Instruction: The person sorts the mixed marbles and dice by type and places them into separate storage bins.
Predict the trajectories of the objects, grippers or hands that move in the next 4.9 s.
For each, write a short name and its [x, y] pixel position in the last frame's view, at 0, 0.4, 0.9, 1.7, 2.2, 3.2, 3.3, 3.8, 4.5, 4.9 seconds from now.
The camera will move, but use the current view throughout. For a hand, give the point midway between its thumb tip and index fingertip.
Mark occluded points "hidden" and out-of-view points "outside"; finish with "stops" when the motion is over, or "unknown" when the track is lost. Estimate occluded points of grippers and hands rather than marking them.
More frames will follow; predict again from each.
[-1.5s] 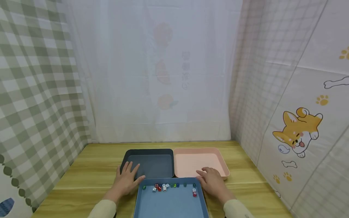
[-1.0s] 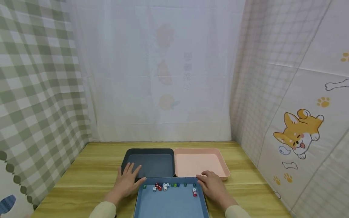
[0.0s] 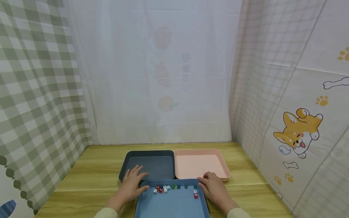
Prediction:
white die: [155, 191] [155, 191] [155, 191] [155, 191] [155, 191] [155, 189] [155, 187] [149, 180] [146, 170] [146, 166]
left hand: [151, 183] [154, 189] [155, 192] [156, 194] [157, 194] [157, 193] [157, 191] [152, 183] [148, 173] [149, 168]

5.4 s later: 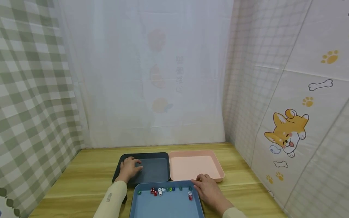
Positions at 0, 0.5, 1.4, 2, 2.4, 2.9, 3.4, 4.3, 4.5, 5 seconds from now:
dark red die: [152, 190] [152, 190] [152, 190] [152, 190] [152, 190] [152, 190] [152, 192] [147, 181] [146, 178] [143, 168]
left hand: [144, 167] [144, 167] [150, 173] [151, 183] [153, 190] [154, 195] [155, 196] [150, 185] [149, 181] [145, 171]

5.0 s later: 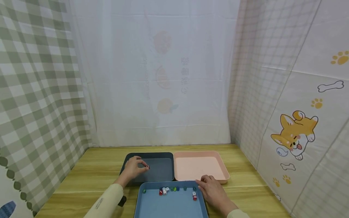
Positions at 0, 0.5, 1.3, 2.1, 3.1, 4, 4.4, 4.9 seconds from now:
dark red die: [148, 167] [147, 160] [146, 166] stops
left hand: [150, 170] [149, 164] [149, 164] [152, 162] [160, 180] [163, 195] stops

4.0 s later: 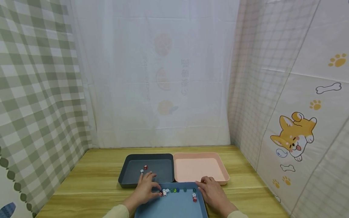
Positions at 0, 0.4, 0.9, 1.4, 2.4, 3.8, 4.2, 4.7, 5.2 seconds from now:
red die: [161, 194] [161, 194] [161, 194] [159, 190] [150, 173] [146, 167] [147, 165] [146, 171] [146, 171]
left hand: [163, 197] [163, 199] [163, 199] [162, 195] [153, 176] [148, 169] [149, 168] stops

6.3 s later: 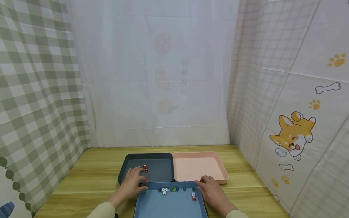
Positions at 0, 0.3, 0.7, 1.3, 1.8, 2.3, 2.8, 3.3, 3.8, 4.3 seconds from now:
green glass marble: [144, 192] [144, 192] [144, 191] [150, 184] [164, 164] [173, 155] [182, 159] stops
left hand: [150, 190] [148, 195] [146, 196] [153, 188] [167, 167] [177, 158] [185, 161] [187, 165] stops

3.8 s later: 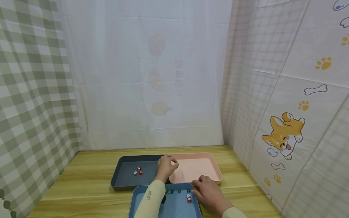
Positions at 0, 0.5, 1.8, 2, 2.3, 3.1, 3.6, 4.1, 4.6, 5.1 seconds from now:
green glass marble: [177, 163] [177, 163] [190, 164] stops
left hand: [181, 166] [181, 167] [174, 161] [172, 161] [168, 161] [162, 175] [157, 188] [156, 195] [156, 197] [157, 199]

